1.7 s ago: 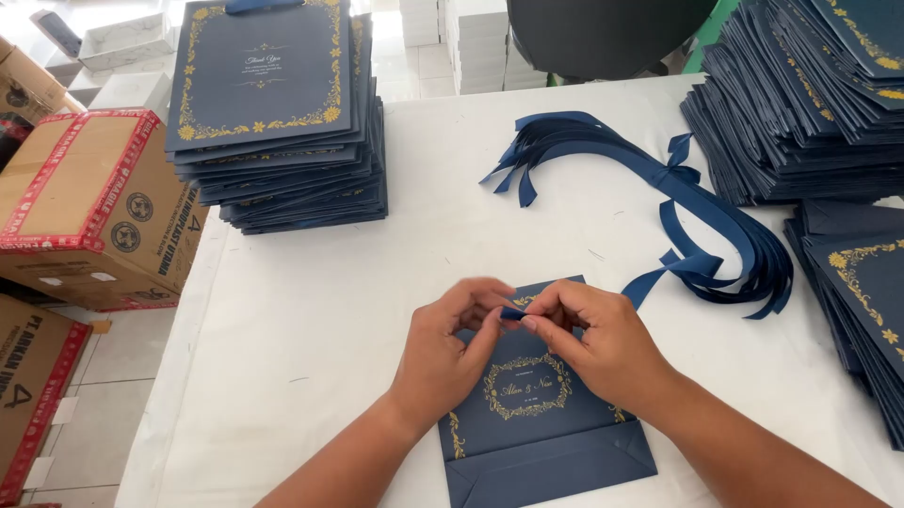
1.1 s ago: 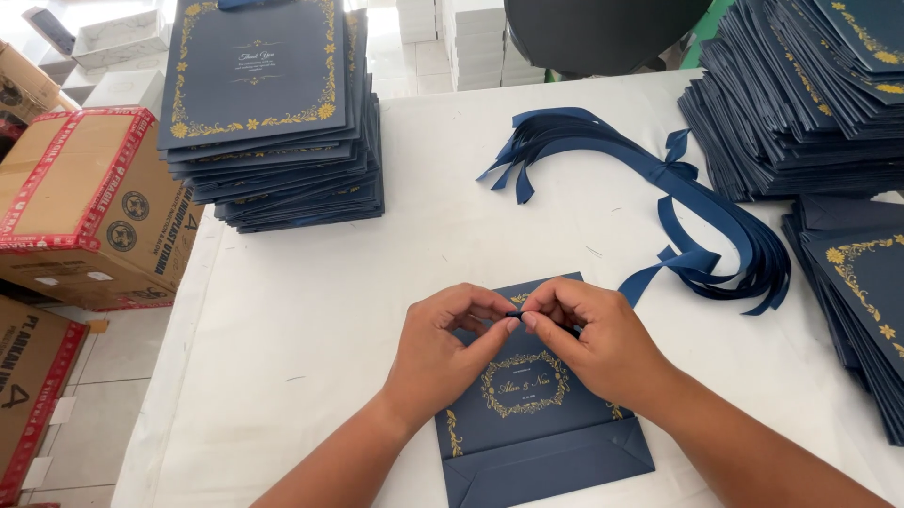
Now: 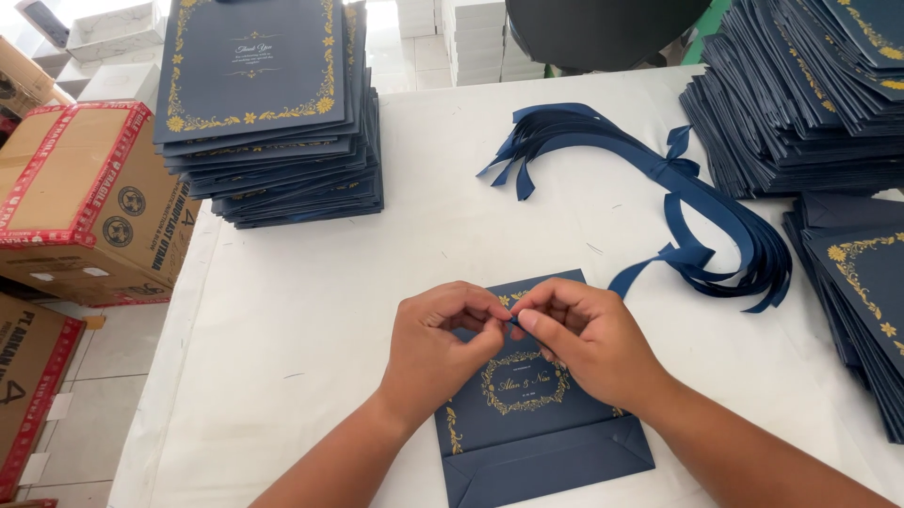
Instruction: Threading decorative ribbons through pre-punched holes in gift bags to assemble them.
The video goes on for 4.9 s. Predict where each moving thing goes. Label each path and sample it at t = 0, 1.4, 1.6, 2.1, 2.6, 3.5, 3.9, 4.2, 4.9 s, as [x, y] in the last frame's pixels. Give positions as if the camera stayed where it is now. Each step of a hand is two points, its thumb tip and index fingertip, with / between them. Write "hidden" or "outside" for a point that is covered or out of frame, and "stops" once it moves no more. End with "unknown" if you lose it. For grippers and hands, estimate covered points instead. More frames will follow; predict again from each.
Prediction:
navy gift bag with gold floral print: [524, 382] [524, 382] [524, 382] [521, 427] [534, 433] [548, 445] [548, 444] [549, 436] [547, 455]
navy satin ribbon: [630, 274] [632, 272] [636, 268] [632, 256] [629, 263] [627, 262] [623, 264] [622, 267] [609, 254]
left hand: [506, 324]/[509, 316] [517, 314]/[519, 315] [526, 313]/[519, 274] [501, 353]/[492, 310] [492, 339]/[519, 306] [499, 340]/[519, 291] [505, 340]/[520, 270] [507, 331]/[520, 285] [462, 296]/[459, 257]
right hand: [524, 315]/[511, 320] [526, 310]/[520, 308] [536, 297]/[533, 296] [524, 321]/[530, 327] [516, 326]/[526, 331] [526, 341]/[524, 344] [520, 342]/[518, 345] [518, 338]/[517, 333] [525, 380]/[531, 326]

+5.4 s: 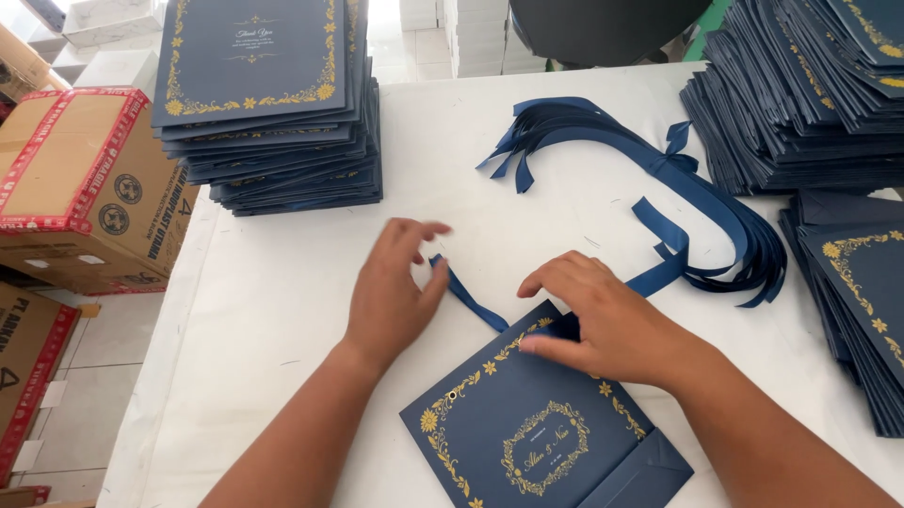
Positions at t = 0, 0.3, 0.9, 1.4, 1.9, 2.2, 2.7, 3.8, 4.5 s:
navy gift bag with gold floral print: [544, 446] [544, 448] [533, 415] [532, 419] [533, 416] [580, 416] [584, 423] stops
navy satin ribbon: [647, 282] [593, 309] [599, 363] [544, 278] [471, 292] [470, 291] [505, 305] [533, 336] [532, 344]
left hand: [439, 264]/[445, 230] [517, 341]/[505, 307] [525, 358]/[528, 281] [512, 328]/[488, 338] [411, 234]/[438, 238] [269, 222]/[305, 216] [515, 341]/[568, 305] [513, 315]/[519, 302] [511, 312]/[511, 299]
right hand: [524, 344]/[524, 302] [556, 292]/[550, 298] [599, 390]/[575, 370] [582, 290]/[552, 293] [520, 353]/[515, 302] [575, 353]/[576, 296] [509, 340]/[497, 322] [534, 307]/[529, 304] [530, 312]/[525, 304]

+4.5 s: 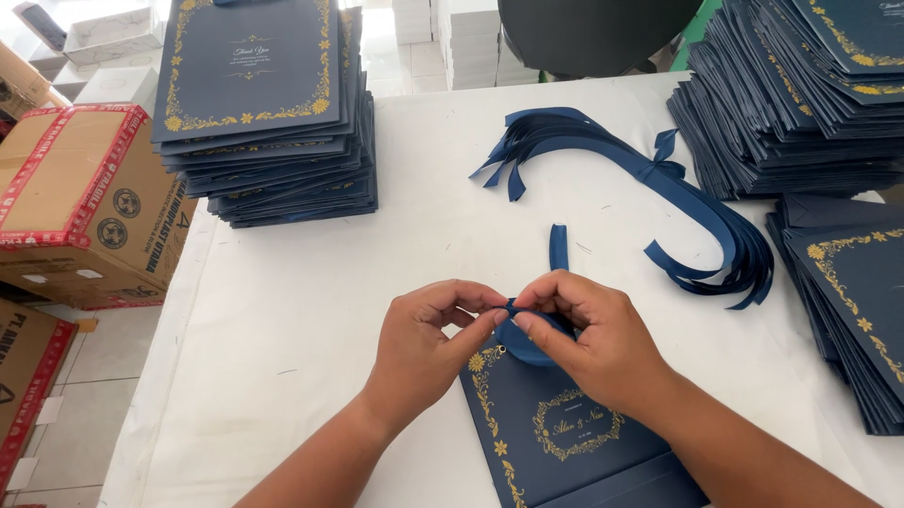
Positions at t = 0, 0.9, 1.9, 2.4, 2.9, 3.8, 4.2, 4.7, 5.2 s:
navy gift bag with gold floral print: [578, 425] [578, 425] [578, 425] [578, 425] [578, 425] [578, 431] [571, 425] [567, 429] [566, 441]
navy satin ribbon: [525, 347] [514, 303] [521, 334] [528, 343] [626, 369] [591, 426] [583, 434] [568, 331] [562, 336]
left hand: [504, 316]/[504, 303] [499, 322]/[505, 319] [507, 321]/[504, 308] [515, 317]/[510, 299] [568, 438]/[580, 431] [486, 358]/[487, 351] [489, 351]/[488, 349] [473, 331]/[485, 348] [470, 365]/[484, 362]
right hand: [524, 315]/[519, 307] [524, 326]/[514, 328] [520, 312]/[513, 315] [533, 306]/[529, 304] outside [516, 351]/[525, 359] [507, 348]/[519, 357] [501, 356]/[513, 365] [501, 370]/[512, 377]

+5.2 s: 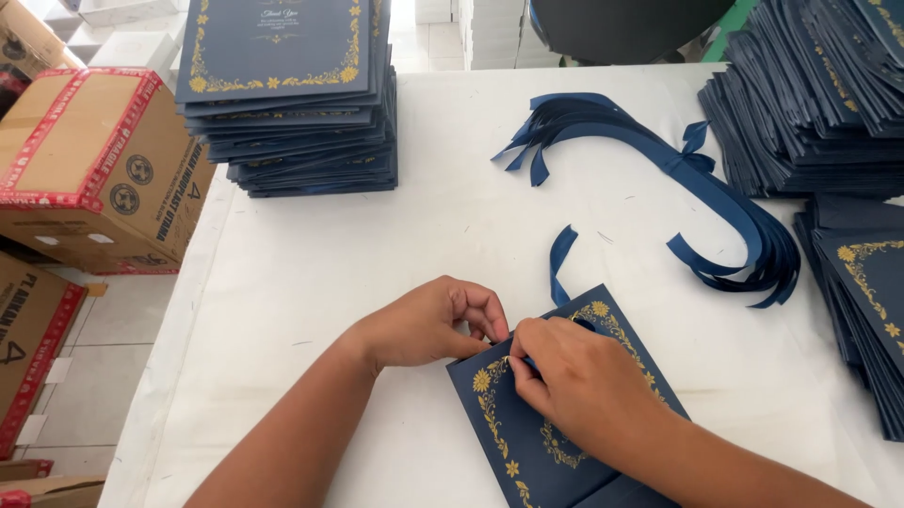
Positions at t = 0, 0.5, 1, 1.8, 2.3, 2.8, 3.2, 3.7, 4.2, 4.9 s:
navy gift bag with gold floral print: [582, 429] [584, 434] [593, 436] [547, 439] [547, 439] [546, 443] [542, 445] [542, 447] [542, 449] [538, 439]
navy satin ribbon: [583, 325] [584, 330] [545, 368] [534, 349] [533, 364] [527, 367] [525, 353] [534, 354] [525, 352] [520, 345]
left hand: [488, 348]/[503, 346] [489, 352]/[502, 351] [486, 341]/[494, 335] [476, 294]/[431, 315] [456, 309]/[444, 320] [459, 313]/[446, 321] [471, 288]/[451, 279] [520, 355]/[507, 348] [489, 303]/[448, 329] [479, 282]/[459, 291]
right hand: [518, 356]/[530, 363] [513, 358]/[525, 368] [508, 386]/[521, 334] [554, 305]/[581, 309] [560, 281]/[570, 297] [569, 300]/[578, 310] [572, 281]/[589, 283] [565, 350]/[565, 352] [564, 295]/[592, 315] [556, 276]/[561, 294]

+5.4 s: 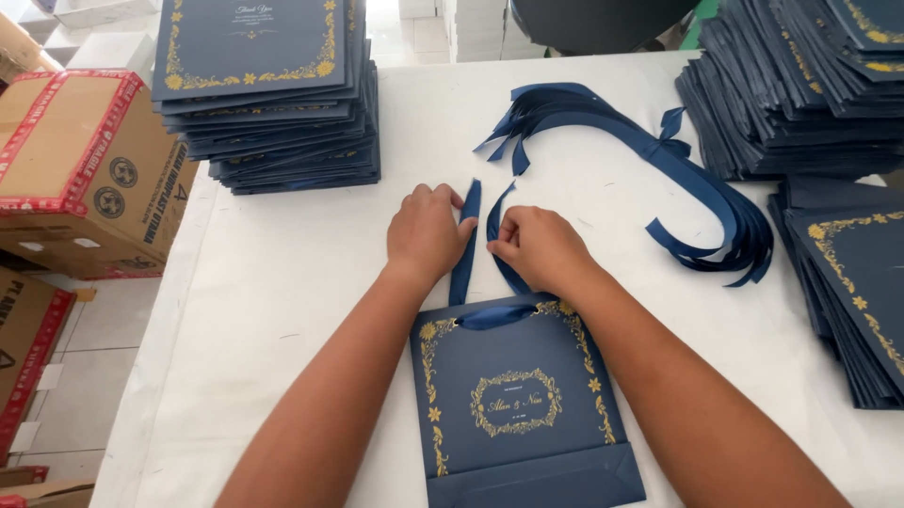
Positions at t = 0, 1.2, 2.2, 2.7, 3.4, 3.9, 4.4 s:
left hand: [470, 219]/[449, 209] [507, 193]/[500, 192] [515, 223]/[514, 204] [507, 214]/[507, 195] [501, 208]/[512, 187] [507, 211]/[502, 200] [483, 186]/[478, 187]
right hand: [496, 246]/[505, 247] [515, 199]/[520, 200] [501, 208]/[499, 219] [505, 200]/[499, 215] [514, 196]/[502, 209] [508, 205]/[502, 216] [482, 231]/[499, 228]

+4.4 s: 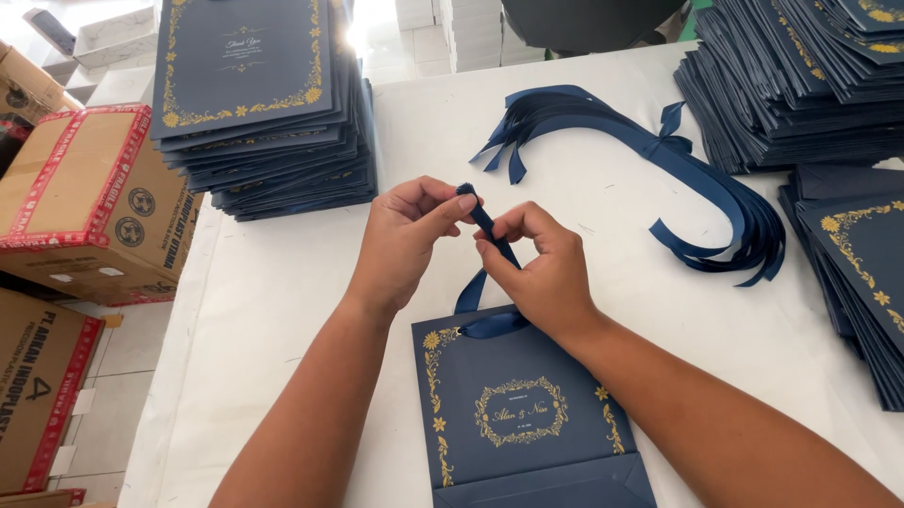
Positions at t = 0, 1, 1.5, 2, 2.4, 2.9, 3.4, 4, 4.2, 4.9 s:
navy gift bag with gold floral print: [520, 411] [508, 358] [517, 320] [517, 328] [516, 337] [530, 337] [524, 350] stops
navy satin ribbon: [494, 325] [477, 279] [480, 225] [479, 236] [477, 246] [490, 245] [487, 264] [493, 263] [491, 266] [498, 267]
left hand: [475, 200]/[471, 200] [411, 176]/[406, 187] [467, 214]/[460, 217] [466, 232]/[446, 209] [468, 235]/[440, 157] [482, 233]/[443, 154] [480, 232]/[457, 139] [481, 228]/[455, 136] [482, 230]/[461, 140] [478, 213]/[444, 155]
right hand: [478, 244]/[495, 240] [490, 249]/[487, 260] [493, 230]/[491, 226] [485, 236]/[487, 238] [480, 234]/[485, 237] [497, 242]/[501, 249] [494, 229]/[492, 237] [495, 227]/[499, 238] [494, 228]/[503, 241] [506, 216]/[510, 216]

